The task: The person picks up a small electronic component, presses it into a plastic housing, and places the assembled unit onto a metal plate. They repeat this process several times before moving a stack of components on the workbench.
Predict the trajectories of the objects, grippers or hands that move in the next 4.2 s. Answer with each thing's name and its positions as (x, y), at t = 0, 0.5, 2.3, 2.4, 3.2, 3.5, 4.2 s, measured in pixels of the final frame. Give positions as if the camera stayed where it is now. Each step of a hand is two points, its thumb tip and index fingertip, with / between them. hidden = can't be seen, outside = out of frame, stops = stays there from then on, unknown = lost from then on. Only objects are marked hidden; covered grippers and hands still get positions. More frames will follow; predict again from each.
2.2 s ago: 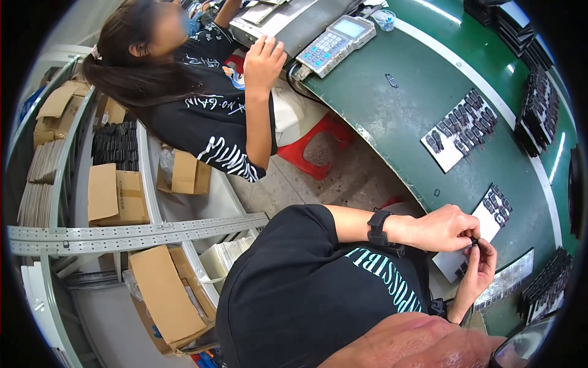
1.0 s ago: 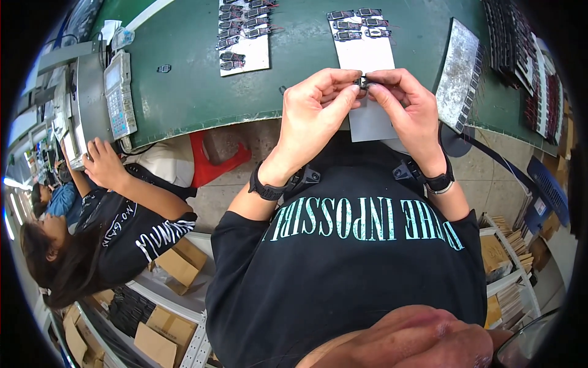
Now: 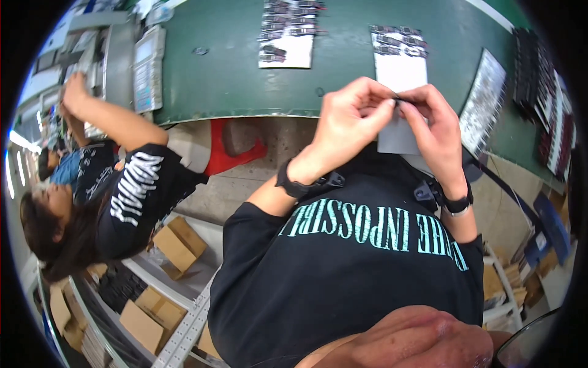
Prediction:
black plastic housing: (396, 98) (397, 103) hidden hidden (293, 55) stops
black plastic housing: hidden hidden (201, 32) (202, 33) (341, 101) (346, 102) (369, 108)
small black electronic component: hidden hidden hidden hidden (422, 112) (394, 118) (372, 109)
left hand: (388, 101)/(388, 96) (387, 103)/(391, 97) (201, 36)/(196, 34) (202, 35)/(197, 34) (328, 110)/(324, 94) (340, 109)/(338, 94) (359, 111)/(366, 101)
right hand: (403, 106)/(400, 96) (408, 104)/(400, 92) (432, 107)/(431, 97) (433, 99)/(432, 90) (426, 116)/(423, 104) (405, 121)/(403, 111) (384, 111)/(381, 102)

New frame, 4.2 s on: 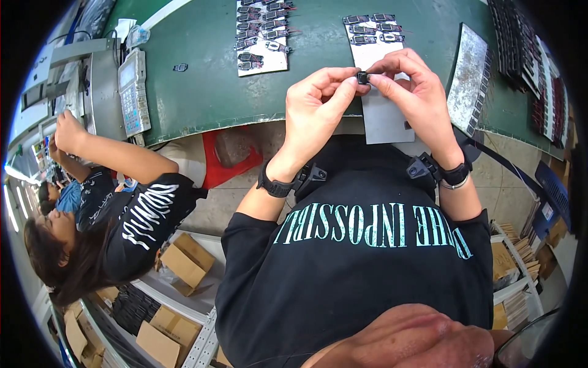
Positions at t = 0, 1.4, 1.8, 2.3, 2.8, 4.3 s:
black plastic housing: (362, 78) (282, 60) (276, 55) (279, 51) (276, 56) (276, 56)
black plastic housing: (180, 67) (180, 67) (180, 67) (180, 67) (180, 67) (369, 71)
left hand: (352, 82)/(357, 71) (269, 58)/(267, 57) (260, 55)/(258, 53) (273, 58)/(269, 54) (195, 79)/(192, 77) (356, 68)/(358, 65)
right hand: (377, 77)/(372, 70) (407, 92)/(399, 77) (400, 91)/(391, 79) (409, 99)/(403, 88) (415, 127)/(407, 110) (382, 76)/(378, 66)

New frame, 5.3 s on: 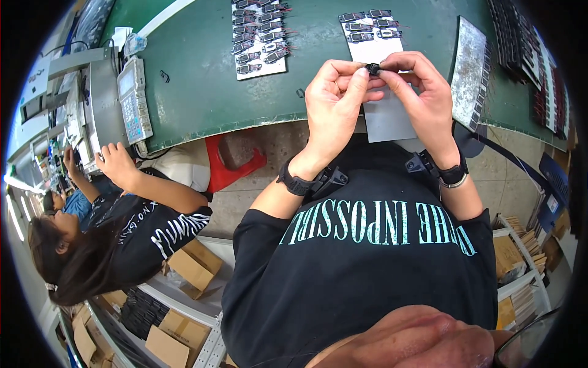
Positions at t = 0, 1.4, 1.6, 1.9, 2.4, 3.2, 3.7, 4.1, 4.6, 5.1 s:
black plastic housing: (372, 70) (378, 61) (380, 63) (387, 72) (388, 72) (374, 66) (376, 68) (377, 70) (382, 88) (289, 67)
left hand: (361, 71)/(363, 69) (367, 64)/(368, 61) (371, 66)/(371, 63) (379, 74)/(378, 71) unknown
right hand: (386, 75)/(385, 64) (393, 72)/(392, 62) (394, 75)/(393, 65) (399, 79)/(398, 70) (399, 78)/(393, 69) (384, 70)/(382, 60) (387, 71)/(381, 65) (388, 76)/(380, 63) (393, 94)/(389, 83) (390, 82)/(384, 66)

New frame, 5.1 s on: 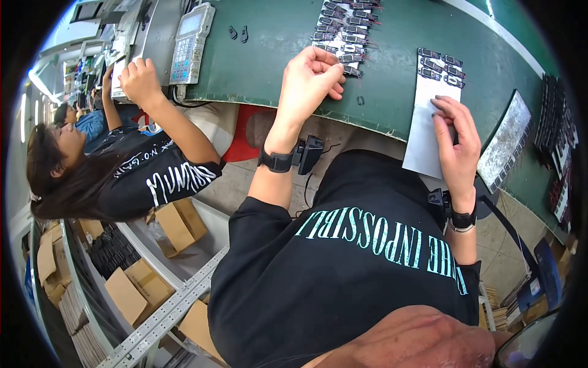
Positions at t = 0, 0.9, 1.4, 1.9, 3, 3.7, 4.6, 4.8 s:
left hand: (341, 66)/(336, 64) (315, 58)/(312, 51) (316, 58)/(313, 53) (345, 79)/(346, 64) unknown
right hand: (438, 119)/(438, 102) (360, 69)/(352, 54) (353, 70)/(349, 53) (384, 21)/(370, 7) (387, 13)/(361, 2) (382, 29)/(356, 21) (385, 61)/(356, 52) (383, 56)/(354, 45)

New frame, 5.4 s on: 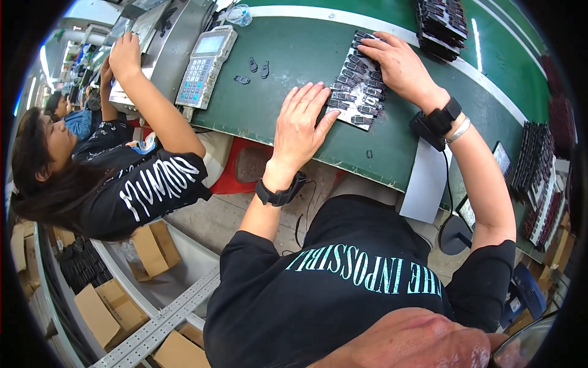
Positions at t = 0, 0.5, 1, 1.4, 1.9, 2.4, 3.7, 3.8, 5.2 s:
black plastic housing: (266, 70) (266, 70) (266, 70) (266, 70) (266, 70) hidden hidden hidden (372, 138)
left hand: (336, 113)/(326, 90) (334, 113)/(327, 93) (335, 112)/(328, 93) (332, 111)/(327, 95) (325, 110)/(326, 99) (276, 73)/(258, 49) (292, 113)/(291, 103) (292, 116)/(291, 105) (358, 142)/(360, 131)
right hand: (383, 58)/(362, 43) (384, 67)/(365, 56) (381, 78)/(356, 70) (369, 89)/(341, 86) (368, 95)/(344, 88) (413, 105)/(394, 94) (514, 173)/(517, 165) (513, 173)/(517, 165) (468, 152)/(458, 140)

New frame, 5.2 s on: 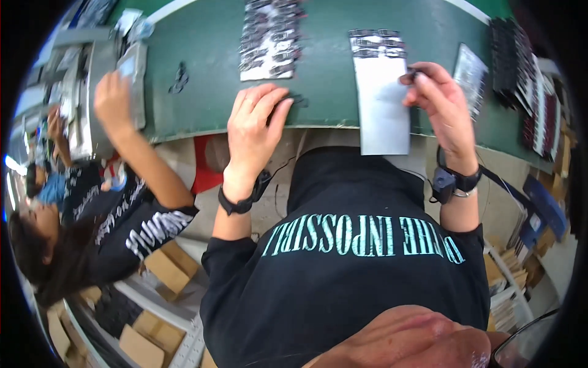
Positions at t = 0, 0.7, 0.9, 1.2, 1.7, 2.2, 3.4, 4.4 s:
black plastic housing: (294, 98) (285, 101) (301, 96) (303, 88) (318, 96) (327, 102) (278, 108) (259, 75)
small black electronic component: (413, 75) (354, 107) (327, 100) (312, 86) (322, 94) (329, 101) hidden hidden
left hand: (289, 103)/(286, 92) (279, 108)/(277, 97) (294, 106)/(290, 93) (304, 99)/(296, 82) (314, 104)/(314, 87) (321, 109)/(322, 94) (275, 113)/(270, 99) (241, 62)/(221, 43)
right hand: (420, 78)/(406, 67) (363, 108)/(357, 99) (336, 104)/(332, 92) (322, 90)/(319, 82) (333, 95)/(329, 87) (333, 104)/(328, 90) (360, 146)/(353, 136) (333, 48)/(325, 38)

